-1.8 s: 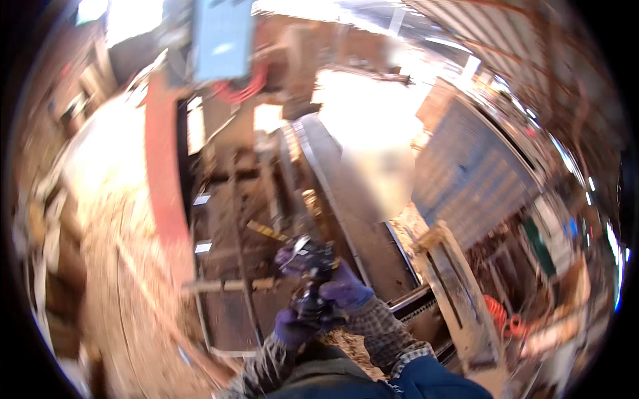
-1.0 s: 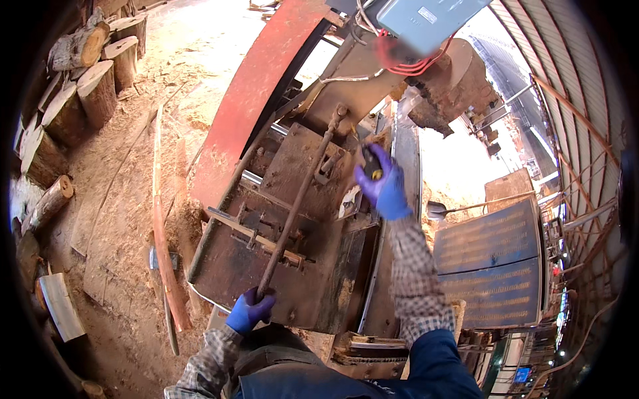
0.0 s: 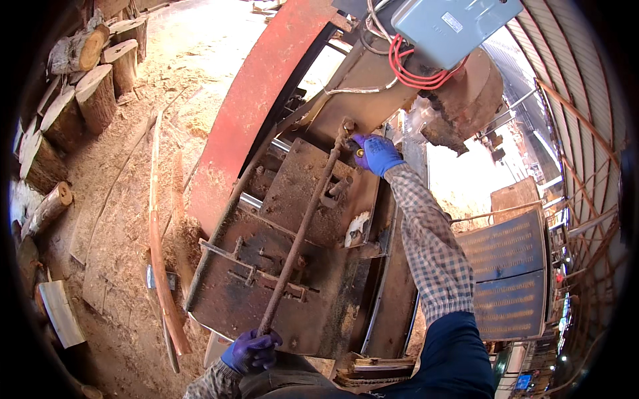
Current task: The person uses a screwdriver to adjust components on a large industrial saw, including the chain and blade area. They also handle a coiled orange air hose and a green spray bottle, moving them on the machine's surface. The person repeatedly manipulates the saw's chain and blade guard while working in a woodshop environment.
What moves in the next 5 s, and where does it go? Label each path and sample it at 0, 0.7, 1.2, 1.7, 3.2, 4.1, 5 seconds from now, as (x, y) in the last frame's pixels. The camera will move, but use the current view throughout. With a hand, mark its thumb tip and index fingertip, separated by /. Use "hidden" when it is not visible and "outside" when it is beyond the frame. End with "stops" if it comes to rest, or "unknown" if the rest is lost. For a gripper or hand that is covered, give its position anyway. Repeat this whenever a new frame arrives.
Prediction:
black spray bottle with brass nozzle: (356, 149) (363, 151) (382, 230) (333, 238) (400, 257) (337, 168) (316, 183)
long rusty metal lever: (303, 229) (308, 233) (338, 239) (326, 234) (323, 253) (342, 247) (337, 257)
left hand: (267, 337)/(278, 343) (272, 341)/(282, 345) (341, 340)/(342, 343) (317, 326)/(316, 329) (319, 342)/(326, 343) (329, 335)/(325, 330) (325, 329)/(321, 323)
right hand: (356, 156)/(355, 137) (362, 160)/(364, 142) (366, 237)/(378, 209) (332, 248)/(343, 225) (376, 258)/(399, 232) (311, 159)/(322, 160) (282, 183)/(292, 176)

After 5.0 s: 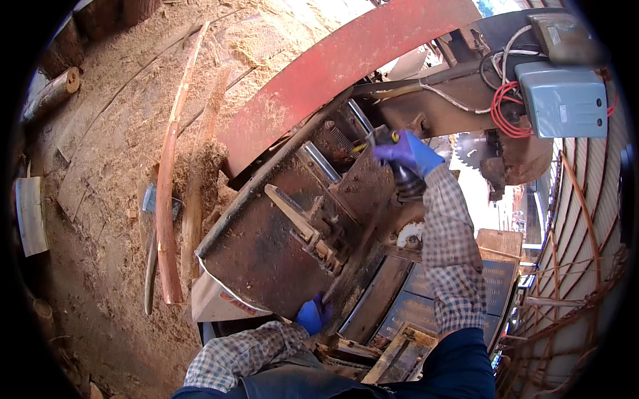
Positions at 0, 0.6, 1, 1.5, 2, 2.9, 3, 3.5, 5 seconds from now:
black spray bottle with brass nozzle: (400, 168) (384, 178) (387, 180) (444, 298) (380, 370) (395, 383) (395, 382) (366, 376) (335, 380)
long rusty metal lever: (367, 237) (369, 234) (371, 238) (372, 219) (366, 219) (362, 231) (360, 231) (349, 230) hidden
left hand: (330, 303)/(327, 295) (330, 303)/(327, 298) (332, 305)/(327, 300) (327, 327)/(330, 321) (272, 298)/(283, 297) (311, 310)/(308, 305) (301, 308)/(297, 304) (294, 234)/(284, 218) (361, 167)/(362, 164)
right hand: (374, 154)/(374, 148) (356, 178)/(369, 163) (356, 181)/(366, 163) (434, 296)/(432, 271) (383, 366)/(378, 347) (410, 382)/(406, 362) (407, 382)/(402, 361) (376, 373)/(368, 350) (343, 367)/(336, 363)

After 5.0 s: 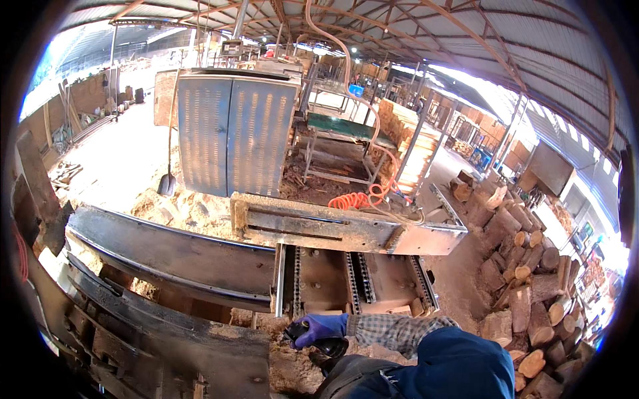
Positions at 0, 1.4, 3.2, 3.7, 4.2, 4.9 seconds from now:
black spray bottle with brass nozzle: (315, 339) (145, 355) (164, 312) (220, 288) (248, 308) (346, 301)
long rusty metal lever: hidden (146, 335) (145, 337) outside (131, 389) (134, 374)
left hand: (131, 366)/(128, 363) (235, 353)/(239, 351) (238, 349)/(240, 346) outside outside outside
right hand: (294, 347)/(295, 343) (153, 358)/(128, 346) (166, 324)/(144, 302) (215, 302)/(202, 280) (248, 322)/(233, 299) (344, 307)/(338, 289)

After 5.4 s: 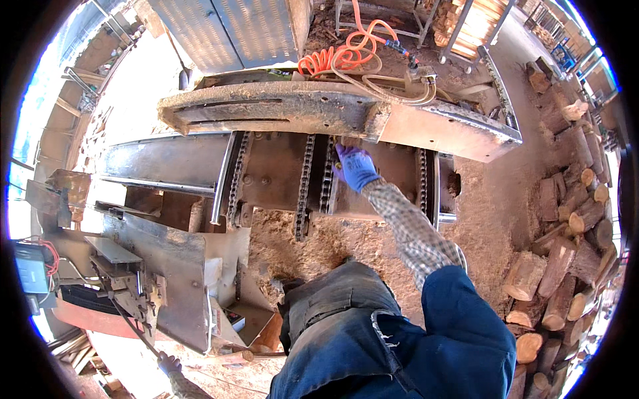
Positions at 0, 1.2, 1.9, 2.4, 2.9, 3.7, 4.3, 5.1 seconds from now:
black spray bottle with brass nozzle: (337, 160) (316, 160) (308, 232) (310, 212) (305, 238) (253, 143) (209, 146) (242, 140)
long rusty metal lever: (125, 317) (128, 316) (125, 316) (123, 313) (130, 319) (136, 327) (142, 337) (137, 335)
left hand: (158, 350)/(162, 355) (161, 350)/(164, 352) (161, 351)/(164, 352) (160, 350)/(163, 351) (165, 351)/(166, 351) (178, 364)/(178, 363) stops
right hand: (333, 169)/(339, 144) (309, 172)/(318, 147) (301, 244)/(312, 213) (305, 224)/(314, 201) (297, 249)/(302, 222) (250, 153)/(250, 129) (201, 158)/(216, 140) (231, 139)/(252, 128)

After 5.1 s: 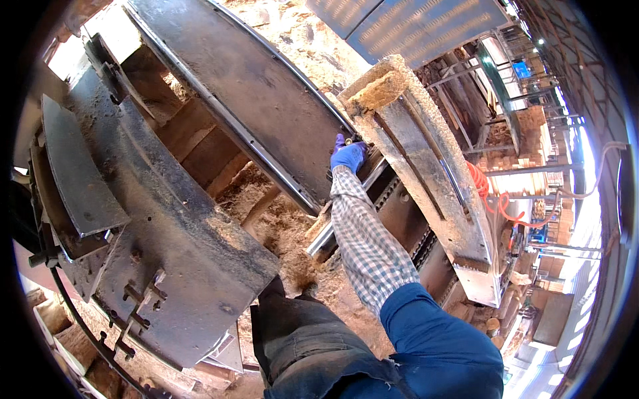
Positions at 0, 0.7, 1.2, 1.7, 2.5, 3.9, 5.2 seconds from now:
black spray bottle with brass nozzle: (345, 146) (344, 153) (387, 271) (423, 330) (443, 285) (443, 283) (412, 373)
left hand: (152, 391)/(146, 386) (151, 387)/(145, 382) (242, 321)/(226, 300) (485, 293)/(502, 285) (486, 289)/(493, 274) (488, 290)/(493, 277) (479, 329)/(486, 313)
right hand: (337, 134)/(363, 144) (345, 128)/(359, 139) (376, 274)/(396, 254) (417, 331)/(429, 325) (436, 288)/(449, 281) (435, 287)/(450, 279) (412, 371)/(414, 369)

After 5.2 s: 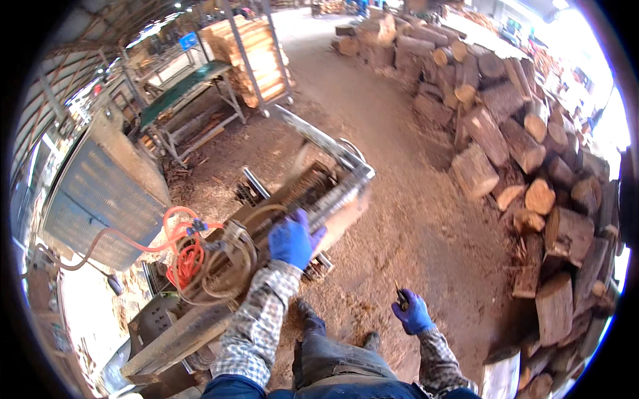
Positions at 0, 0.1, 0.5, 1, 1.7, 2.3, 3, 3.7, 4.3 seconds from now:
black spray bottle with brass nozzle: (402, 300) (410, 302) (414, 294) (431, 297) (463, 316) (461, 275) (473, 344) (491, 295) (459, 166)
left hand: (325, 228)/(298, 219) (334, 241)/(310, 232) (346, 253)/(324, 237) (337, 227)/(314, 218) (336, 225)/(310, 211) (343, 230)/(320, 214) (397, 173)/(386, 164) (349, 214)/(341, 201) (201, 230)/(175, 227)
right hand: (393, 305)/(400, 293) (400, 305)/(408, 294) (404, 295)/(412, 284) (420, 296)/(425, 285) (452, 321)/(456, 309) (450, 273)/(458, 260) (464, 340)/(479, 330) (492, 280)/(497, 274) (453, 155)/(452, 156)

